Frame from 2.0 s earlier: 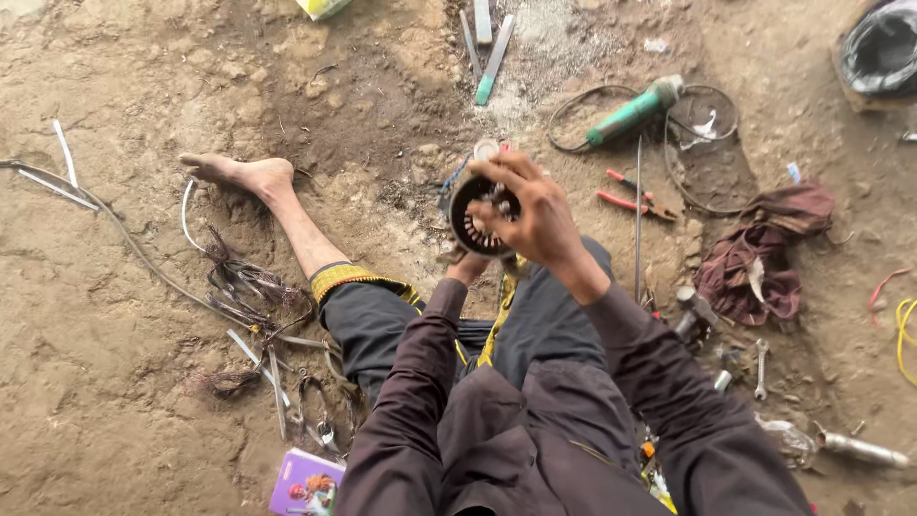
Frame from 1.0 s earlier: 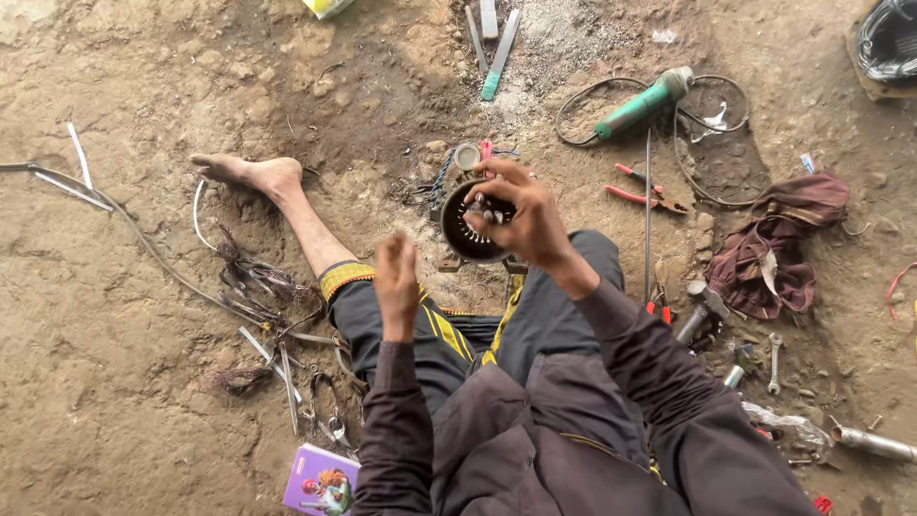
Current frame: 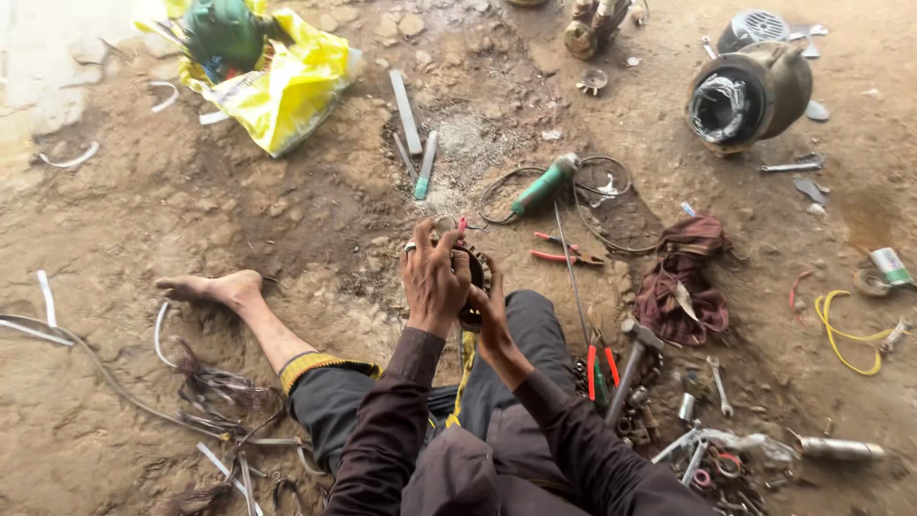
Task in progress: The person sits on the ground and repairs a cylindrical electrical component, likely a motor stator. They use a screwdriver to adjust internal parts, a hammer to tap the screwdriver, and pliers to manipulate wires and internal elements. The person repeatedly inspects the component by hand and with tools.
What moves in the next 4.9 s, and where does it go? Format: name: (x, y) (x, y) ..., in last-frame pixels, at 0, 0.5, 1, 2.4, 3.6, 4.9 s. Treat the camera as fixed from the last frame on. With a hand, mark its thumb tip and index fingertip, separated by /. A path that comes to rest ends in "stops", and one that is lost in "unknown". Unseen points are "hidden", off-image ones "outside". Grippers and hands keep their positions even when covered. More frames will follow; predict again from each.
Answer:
cylindrical finned motor stator: (470, 275) (451, 245) (434, 256) (433, 288) stops
long metal puller rod with forked end: hidden hidden (431, 242) (420, 275) stops
left hand: (457, 245)/(457, 231) (436, 219)/(428, 192) (424, 263)/(390, 218) (430, 285)/(412, 259) (430, 281)/(411, 249) (432, 288)/(422, 256)
right hand: (470, 283)/(486, 251) (454, 254)/(462, 222) (456, 259)/(466, 234) (447, 280)/(439, 259) (456, 287)/(446, 266) (459, 291)/(451, 265)

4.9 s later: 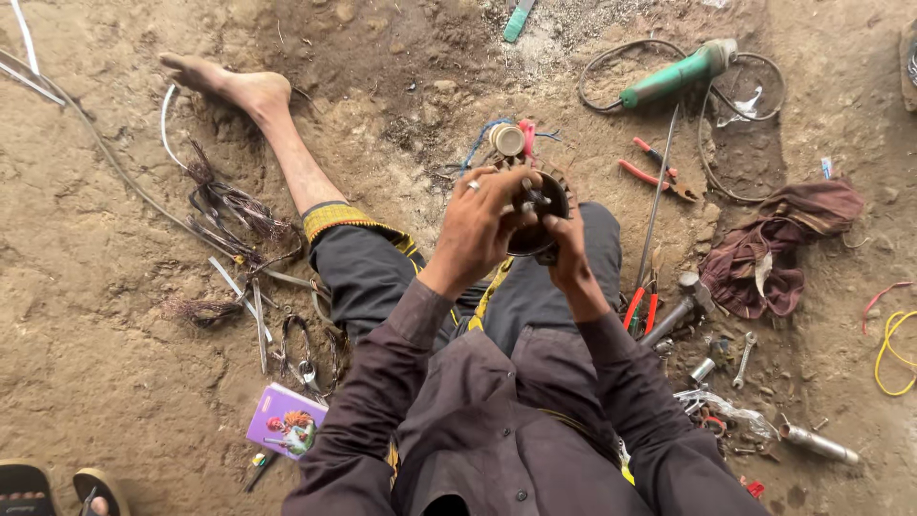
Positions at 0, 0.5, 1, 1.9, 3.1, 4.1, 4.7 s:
cylindrical finned motor stator: (533, 211) (521, 204) (519, 202) (497, 170) (485, 155) (455, 169) (455, 169)
long metal puller rod with forked end: (529, 198) (523, 184) (520, 179) (509, 146) (507, 130) (507, 156) (484, 170)
loop of burnt copper winding: hidden (536, 187) (534, 180) (524, 140) hidden (536, 144) (503, 133)
left hand: (531, 218)/(536, 175) (522, 191)/(524, 151) (516, 189)/(518, 146) (501, 152)/(504, 91) (512, 67)/(503, 109) (497, 150)/(509, 116) (465, 137)/(469, 110)
right hand: (553, 220)/(545, 175) (542, 212)/(535, 174) (536, 211)/(530, 173) (502, 183)/(500, 147) (479, 159)/(500, 109) (494, 155)/(488, 141) (467, 162)/(465, 153)

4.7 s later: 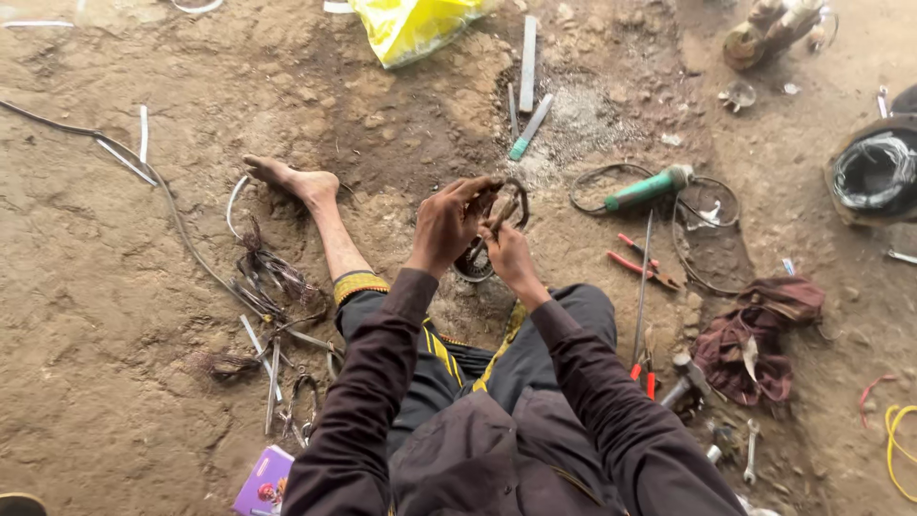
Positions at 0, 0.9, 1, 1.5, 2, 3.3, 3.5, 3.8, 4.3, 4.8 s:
long metal puller rod with forked end: (499, 219) (510, 237) (511, 225) (441, 152) (362, 148) (645, 300) (643, 344) (647, 371) stops
loop of burnt copper winding: (513, 198) (415, 263) (404, 271) (380, 274) (337, 331) (423, 351) (445, 344) (466, 335) (376, 369) hidden
left hand: (484, 200)/(489, 180) (393, 268)/(391, 256) (383, 275)/(383, 264) (356, 280)/(359, 272) (319, 334)/(323, 327) (404, 345)/(407, 332) (430, 343)/(432, 333) (450, 343)/(448, 337) (376, 379)/(374, 367) (262, 426)/(254, 421)
right hand: (482, 231)/(480, 226) (513, 223)/(511, 226) (495, 213)/(494, 220) (442, 142)/(431, 152) (365, 154)/(365, 163) (618, 297)/(628, 313) (621, 312)/(653, 305) (500, 349)/(489, 335) (477, 367)/(468, 356) (527, 327)/(520, 318)

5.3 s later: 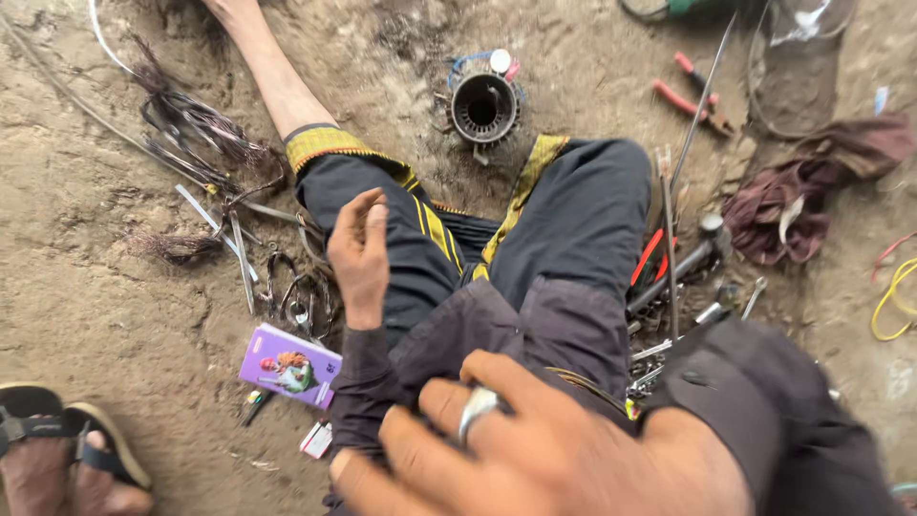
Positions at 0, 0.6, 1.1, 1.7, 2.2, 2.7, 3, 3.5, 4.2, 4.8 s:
cylindrical finned motor stator: (483, 109) (483, 109) (488, 83) (421, 33) (442, 77) (465, 150) (451, 127) (457, 132) (446, 140) (449, 144)
left hand: (379, 209)/(376, 192) (726, 383)/(752, 348) (534, 125)/(494, 46) (444, 49)/(387, 4) (431, 90)/(405, 70) (445, 167)/(423, 137) (427, 130)/(410, 118) (458, 102)/(457, 62) (422, 142)/(401, 143) (428, 166)/(428, 171)
right hand: (413, 467)/(334, 427) (562, 114)/(555, 100) (593, 181)/(588, 167) (577, 171)/(590, 133) (619, 169)/(609, 147) (734, 217)/(751, 197) (767, 264)/(754, 250) (779, 267)/(761, 253) (731, 283)/(723, 271) (681, 250)/(696, 246)

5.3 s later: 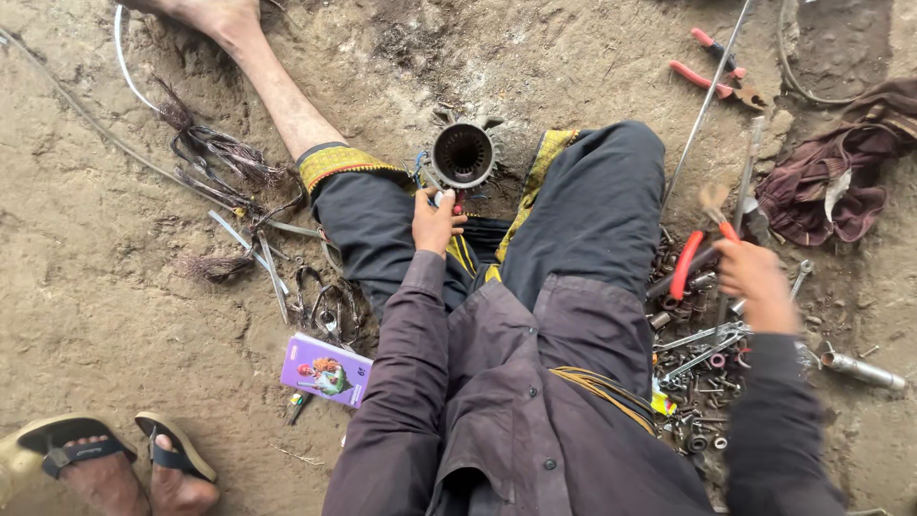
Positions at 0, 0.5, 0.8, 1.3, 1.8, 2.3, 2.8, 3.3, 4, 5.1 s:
cylindrical finned motor stator: (463, 155) (456, 150) (457, 149) (457, 149) (457, 149) (457, 149) (457, 149) (454, 147) (446, 112) (446, 112)
long metal puller rod with forked end: (741, 208) (741, 208) (741, 208) (737, 214) (705, 214) stops
orange-red handled cutting pliers: (709, 241) (631, 213) (535, 182) stops
long green-handled screwdriver: (698, 122) (698, 122) (698, 122) (698, 122) (724, 138) (469, 271) (445, 296) (346, 236) (396, 266) (407, 226)
left hand: (450, 189)/(441, 187) (443, 201)/(427, 192) (451, 228)/(452, 228) (467, 247)/(474, 222) (479, 253)/(485, 234) (438, 326)/(457, 297) (397, 446)/(401, 412) (339, 394)/(340, 396) (357, 377)/(341, 383) (391, 331)/(374, 345)
right hand: (720, 239)/(711, 247) (615, 257)/(618, 235) (649, 245)/(659, 239) (714, 247)/(732, 244) (685, 217)/(682, 221) (466, 307)/(452, 301) (497, 163)/(471, 164) (458, 157)/(502, 132) outside (536, 210)/(552, 187)

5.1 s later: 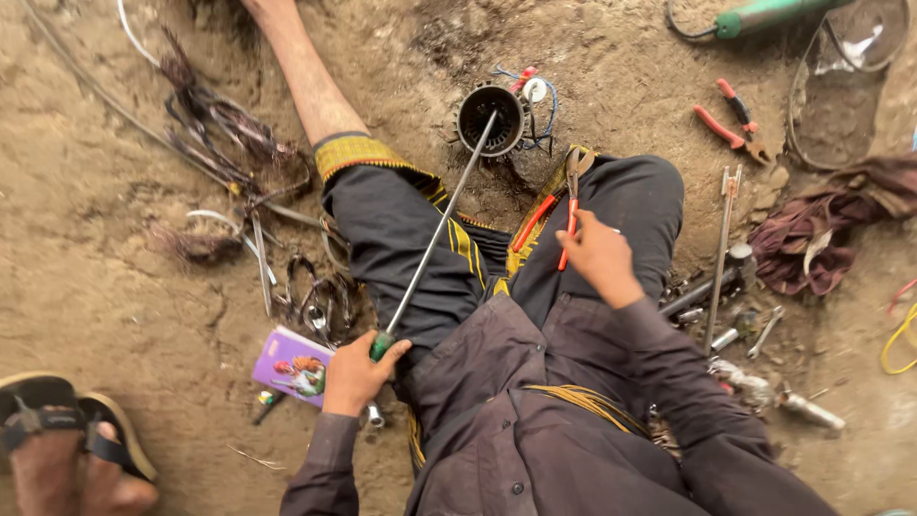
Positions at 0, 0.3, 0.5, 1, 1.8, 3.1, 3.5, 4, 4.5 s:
long green-handled screwdriver: (437, 234) (434, 237) (434, 236) (435, 243) (441, 242) (440, 250) (441, 248) (440, 250) (435, 253)
steel hammer: (709, 288) (709, 288) (709, 288) (709, 288) (709, 288) (705, 259) (709, 265) (682, 279) (644, 169)
right hand: (562, 233)/(579, 213) (546, 239)/(571, 190) (561, 228)/(587, 186) (588, 208)/(590, 193) (692, 310)/(687, 316) (719, 256)/(714, 258) (720, 276)/(717, 274) (685, 346)/(675, 335) (635, 229)/(644, 220)

